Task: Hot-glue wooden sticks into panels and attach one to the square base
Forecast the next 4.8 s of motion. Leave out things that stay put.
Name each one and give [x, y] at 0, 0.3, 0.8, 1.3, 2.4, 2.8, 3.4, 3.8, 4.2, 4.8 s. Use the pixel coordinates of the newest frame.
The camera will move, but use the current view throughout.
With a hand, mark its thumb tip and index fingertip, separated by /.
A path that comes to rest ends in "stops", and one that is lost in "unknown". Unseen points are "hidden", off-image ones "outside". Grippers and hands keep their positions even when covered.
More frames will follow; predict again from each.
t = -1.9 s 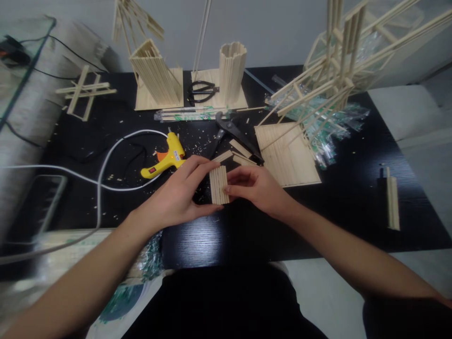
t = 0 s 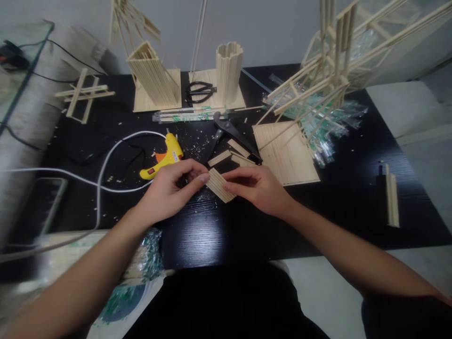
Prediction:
small wooden stick panel: [220, 186] [221, 186] [212, 169] [212, 169] [219, 179] [220, 182] [216, 178] [208, 168] [207, 166] [217, 179]
left hand: [210, 177]/[208, 179] [211, 179]/[207, 183] [195, 162]/[193, 169] [193, 163]/[194, 168] [203, 173]/[203, 176] [205, 175]/[205, 178] [199, 171]/[198, 174] [189, 162]/[188, 168] [187, 160]/[187, 166] [202, 172]/[200, 176]
right hand: [222, 187]/[217, 182] [223, 186]/[216, 181] [224, 179]/[230, 180] [225, 178]/[230, 182] [218, 184]/[220, 183] [217, 185]/[221, 189] [220, 184]/[221, 184] [226, 173]/[228, 178] [245, 147]/[254, 172] [235, 159]/[239, 178]

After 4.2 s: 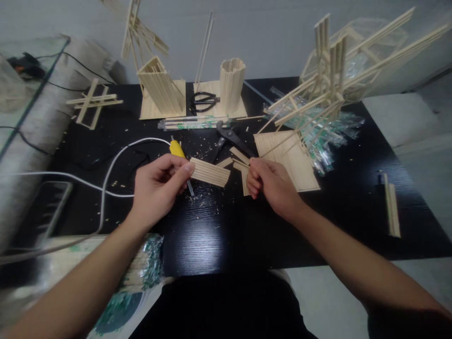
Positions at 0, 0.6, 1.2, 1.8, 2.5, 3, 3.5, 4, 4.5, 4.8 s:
small wooden stick panel: [210, 173] [220, 186] [220, 186] [221, 189] [220, 188] [220, 188] [221, 185] [219, 190] [219, 187] [215, 182]
left hand: [191, 167]/[191, 172] [206, 179]/[203, 182] [205, 180]/[204, 183] [206, 179]/[206, 184] [213, 185]/[207, 190] [214, 185]/[210, 184] [203, 181]/[195, 183] [209, 199]/[223, 184] [210, 191]/[210, 189] [206, 183]/[204, 185]
right hand: [247, 156]/[256, 179] [237, 167]/[241, 185] [228, 181]/[222, 184] [219, 194]/[223, 201] [218, 196]/[221, 201] [219, 195]/[221, 200] [228, 190]/[223, 188] [231, 191]/[221, 189] [224, 195]/[225, 193] [226, 187]/[229, 188]

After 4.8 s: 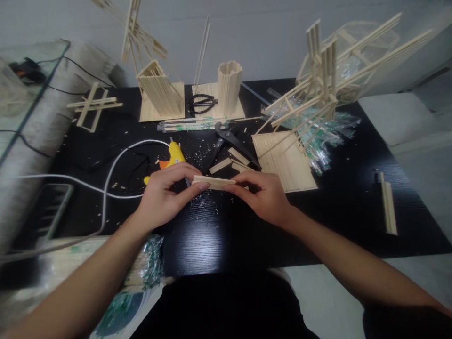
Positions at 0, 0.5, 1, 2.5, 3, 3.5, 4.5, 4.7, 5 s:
small wooden stick panel: [214, 183] [213, 185] [207, 192] [207, 191] [211, 198] [211, 198] [213, 194] stops
narrow wooden stick strip: hidden hidden hidden [239, 171] [224, 194] stops
left hand: [205, 183]/[203, 186] [205, 180]/[200, 184] [201, 174]/[201, 177] [212, 184]/[210, 176] [215, 189]/[216, 180] [215, 189]/[216, 180] [220, 211]/[224, 174] stops
right hand: [224, 187]/[227, 188] [223, 189]/[225, 191] [222, 192]/[223, 192] [241, 170]/[242, 166] [218, 198]/[223, 184] [216, 203]/[219, 193] [218, 200]/[221, 188] stops

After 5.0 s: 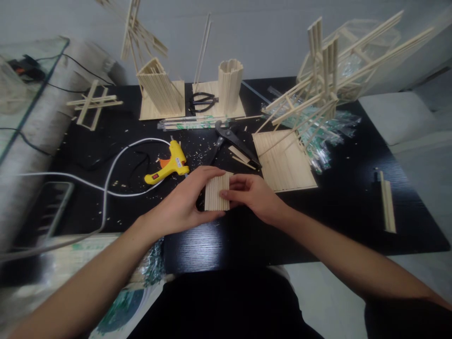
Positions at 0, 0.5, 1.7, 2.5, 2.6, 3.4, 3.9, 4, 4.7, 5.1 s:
narrow wooden stick strip: [225, 191] [225, 192] [233, 178] [233, 171] [233, 171] [238, 164] [237, 164] [237, 164] [233, 170] [231, 172]
yellow hot glue gun: [173, 162] [173, 162] [173, 162] [174, 161] [174, 161] [184, 164] [184, 167] [185, 167] [184, 167] [183, 163]
left hand: [221, 210]/[225, 173] [221, 211]/[225, 174] [219, 213]/[226, 179] [175, 166]/[177, 154] [172, 167]/[171, 154] [190, 170]/[194, 181] [191, 170]/[189, 191] [191, 172]/[187, 191] [189, 169]/[184, 191] [189, 167]/[183, 190]
right hand: [219, 199]/[221, 188] [218, 199]/[220, 188] [227, 179]/[234, 164] [230, 180]/[235, 153] [230, 178]/[236, 152] [237, 168]/[241, 165] [238, 169]/[240, 165] [236, 169]/[238, 165] [233, 175]/[238, 170] [231, 178]/[236, 174]

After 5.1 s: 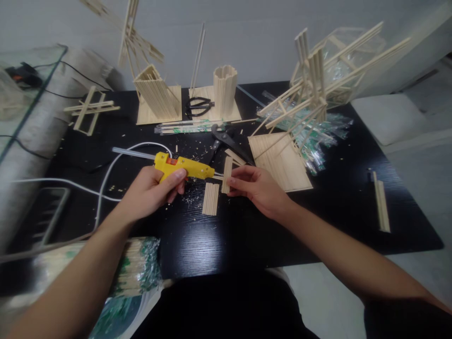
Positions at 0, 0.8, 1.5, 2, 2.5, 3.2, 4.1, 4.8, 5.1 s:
small wooden stick panel: [210, 199] [210, 199] [210, 199] [210, 200] [207, 189] stops
narrow wooden stick strip: [227, 175] [222, 184] [227, 176] [229, 173] [223, 183] [220, 189] stops
yellow hot glue gun: [179, 168] [172, 160] [170, 163] stops
left hand: [185, 171]/[180, 193] [180, 162]/[178, 186] [168, 172]/[164, 161] [213, 218]/[218, 189] [209, 203]/[212, 169] [209, 206]/[213, 172] [210, 207]/[215, 173] stops
right hand: [226, 181]/[231, 177] [222, 191]/[225, 185] [226, 181]/[232, 161] [228, 176]/[233, 158] [222, 188]/[223, 166] [218, 194]/[219, 172] [217, 197]/[219, 175] [216, 195]/[219, 175] [216, 193]/[219, 183]

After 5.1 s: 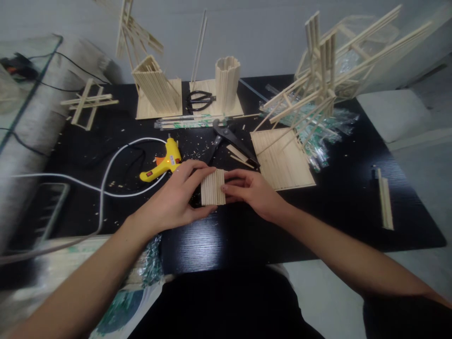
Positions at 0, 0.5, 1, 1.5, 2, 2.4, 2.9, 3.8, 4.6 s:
small wooden stick panel: [210, 187] [210, 189] [211, 189] [211, 189] [211, 190] [211, 191] [210, 192] [211, 191] [216, 199]
narrow wooden stick strip: [221, 186] [222, 188] [222, 188] [223, 189] [223, 189] [222, 190] [222, 191] [223, 190] [226, 199]
left hand: [213, 203]/[218, 170] [214, 205]/[218, 171] [216, 205]/[218, 172] [216, 206]/[218, 172] [216, 206]/[217, 173] [216, 207]/[217, 173] [214, 208]/[218, 173] [215, 209]/[219, 173] [217, 212]/[225, 178]
right hand: [218, 190]/[221, 179] [219, 192]/[220, 184] [218, 193]/[221, 186] [219, 192]/[223, 186] [218, 193]/[222, 187] stops

